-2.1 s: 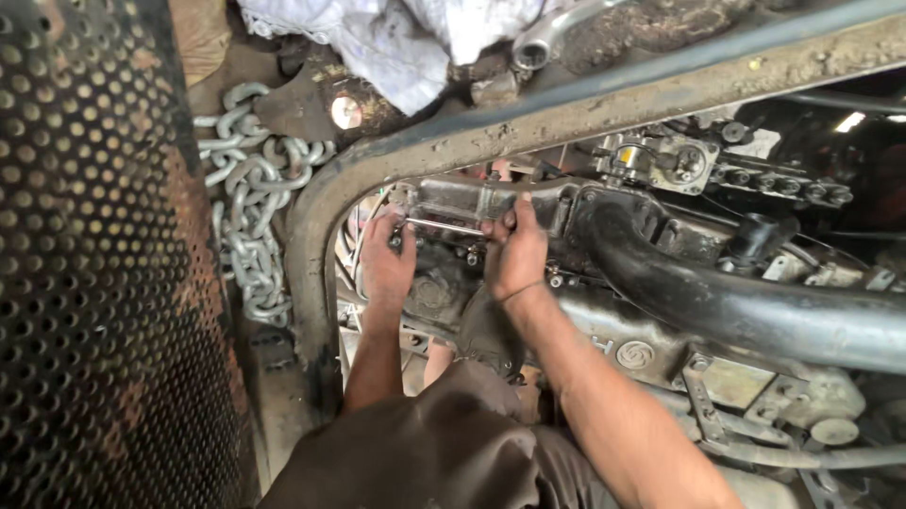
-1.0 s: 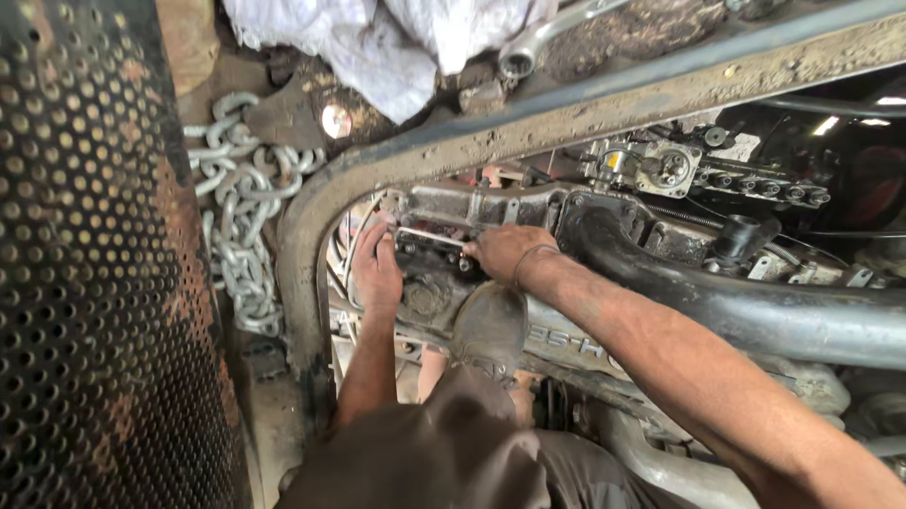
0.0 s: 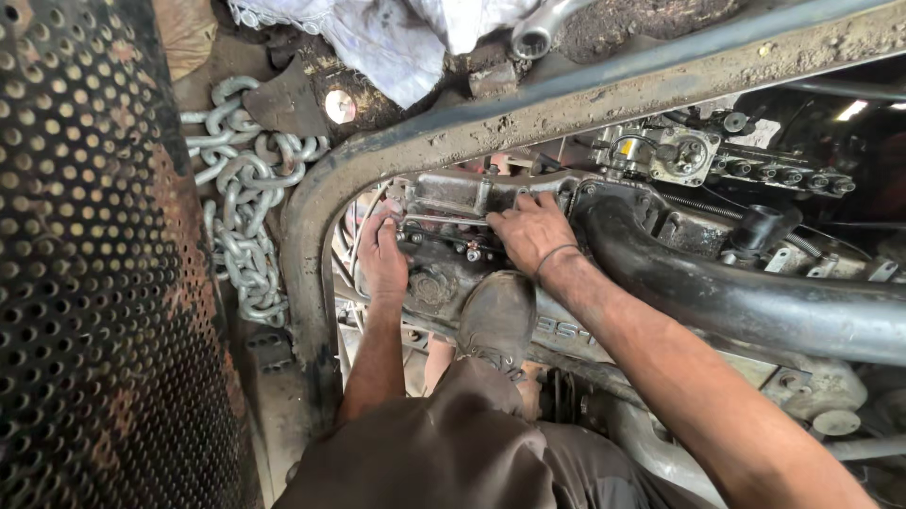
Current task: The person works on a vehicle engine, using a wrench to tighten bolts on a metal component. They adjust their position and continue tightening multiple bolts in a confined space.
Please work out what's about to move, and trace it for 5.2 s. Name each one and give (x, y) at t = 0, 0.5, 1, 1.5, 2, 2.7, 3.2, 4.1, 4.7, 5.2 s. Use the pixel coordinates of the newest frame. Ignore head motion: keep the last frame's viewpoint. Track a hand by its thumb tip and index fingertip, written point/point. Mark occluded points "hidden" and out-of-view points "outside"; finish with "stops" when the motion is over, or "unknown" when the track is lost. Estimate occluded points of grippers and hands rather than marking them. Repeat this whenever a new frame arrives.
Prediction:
silver L-shaped socket wrench: (449, 221) (449, 228) (448, 226) (443, 225) (443, 226) (444, 224) (446, 222) (507, 242) (487, 220) (502, 248)
left hand: (388, 224)/(392, 215) (389, 224)/(392, 214) (393, 218)/(395, 209) (391, 223)/(396, 213) (392, 222)/(397, 211) (391, 221)/(394, 208) (396, 214)/(393, 193) (455, 230)/(470, 230) (459, 230)/(471, 232) (462, 225)/(472, 230)
right hand: (512, 233)/(502, 227) (487, 234)/(498, 236) (474, 226)/(502, 235) (474, 230)/(499, 239) (473, 229)/(497, 241) (472, 231)/(497, 241) (477, 232)/(502, 227) (548, 254)/(558, 266) (518, 239)/(531, 256) (516, 268)/(550, 271)

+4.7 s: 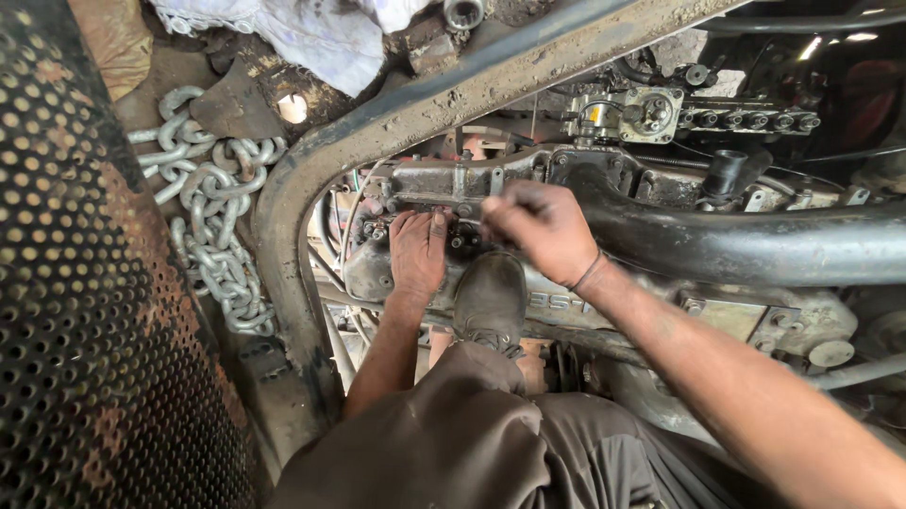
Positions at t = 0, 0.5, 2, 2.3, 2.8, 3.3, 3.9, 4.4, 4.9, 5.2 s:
silver L-shaped socket wrench: (462, 201) (480, 227) (448, 235) (443, 233) (487, 211) (525, 202) (538, 211) (522, 218) (493, 225) (473, 197)
left hand: (437, 215)/(451, 216) (440, 210)/(452, 215) (448, 224)/(448, 223) (446, 241)/(443, 228) (468, 212)/(467, 207) (492, 194)/(502, 199) (531, 210)/(534, 218) (536, 237)/(530, 230) (533, 237)/(530, 224) (533, 238)/(532, 221)
right hand: (492, 213)/(508, 228) (495, 242)/(529, 240) (445, 247)/(457, 247) (440, 249)/(438, 240) (485, 218)/(494, 241) (526, 209)/(520, 229) (548, 215)/(560, 242) (509, 246)/(543, 240) (489, 246)/(512, 243) (465, 229)/(484, 222)

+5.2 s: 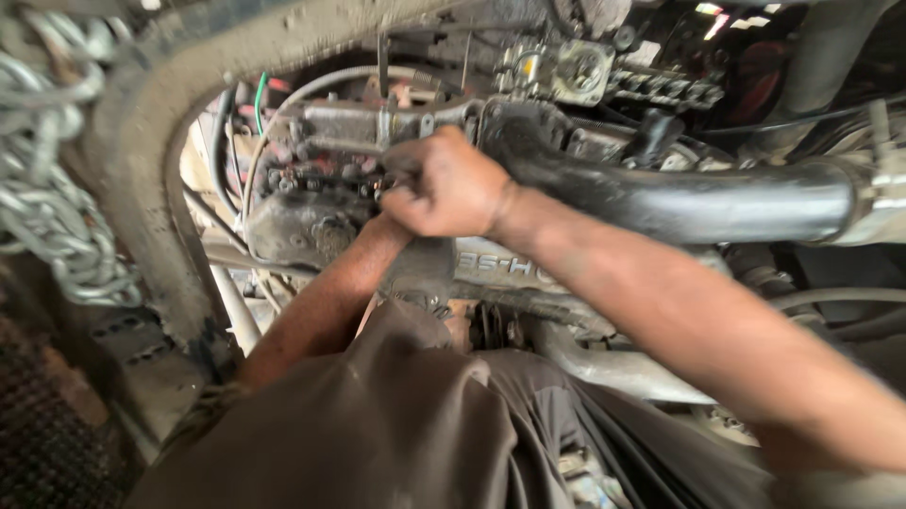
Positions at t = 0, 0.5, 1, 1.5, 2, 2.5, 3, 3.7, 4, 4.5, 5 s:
silver L-shaped socket wrench: (401, 175) (460, 230) (698, 324) hidden hidden hidden hidden hidden hidden hidden hidden
left hand: (462, 223)/(460, 206) (473, 220)/(480, 197) (310, 260)/(328, 153) (567, 319)/(554, 292) (524, 222)/(520, 210) (537, 235)/(539, 214) (533, 220)/(529, 210) (527, 225)/(528, 215) (533, 223)/(534, 212) (540, 221)/(537, 214) (793, 240)/(748, 184)
right hand: (392, 206)/(413, 199) (459, 219)/(458, 229) (797, 307)/(765, 322) (750, 234)/(718, 243) (710, 191)/(690, 186) (715, 210)/(689, 196) (723, 205)/(690, 200) (648, 196)/(652, 187) (644, 211)/(652, 203) (715, 202)/(698, 181) (791, 206)/(780, 182)

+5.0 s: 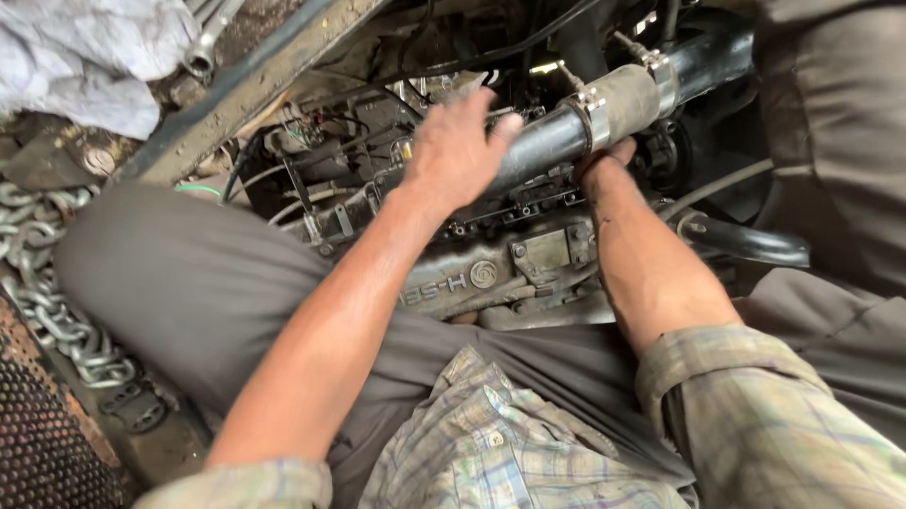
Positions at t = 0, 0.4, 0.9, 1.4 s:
left hand: (512, 120)/(485, 106) (528, 159)/(501, 139) stops
right hand: (619, 129)/(602, 118) (627, 129)/(607, 127) (628, 129)/(606, 130) (637, 133)/(617, 134)

